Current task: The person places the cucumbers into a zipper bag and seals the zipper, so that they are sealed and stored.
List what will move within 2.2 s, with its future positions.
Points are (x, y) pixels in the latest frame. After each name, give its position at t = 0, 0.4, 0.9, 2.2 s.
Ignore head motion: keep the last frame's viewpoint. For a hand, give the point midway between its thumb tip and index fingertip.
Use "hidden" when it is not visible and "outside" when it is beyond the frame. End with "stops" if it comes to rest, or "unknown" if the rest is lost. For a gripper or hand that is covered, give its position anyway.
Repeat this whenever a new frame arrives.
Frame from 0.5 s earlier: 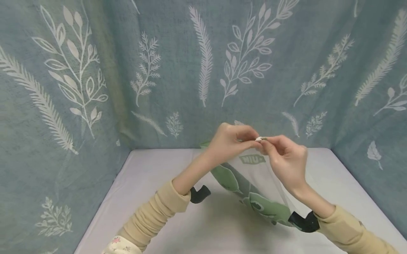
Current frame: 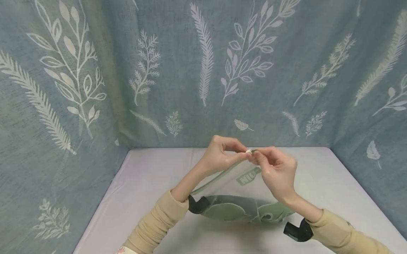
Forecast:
clear zipper bag with green cartoon print, containing cucumbers: (245, 192) (245, 194) (255, 186) (245, 198)
left hand: (240, 154) (238, 161) (252, 146) (189, 140)
right hand: (245, 151) (243, 156) (255, 143) (294, 145)

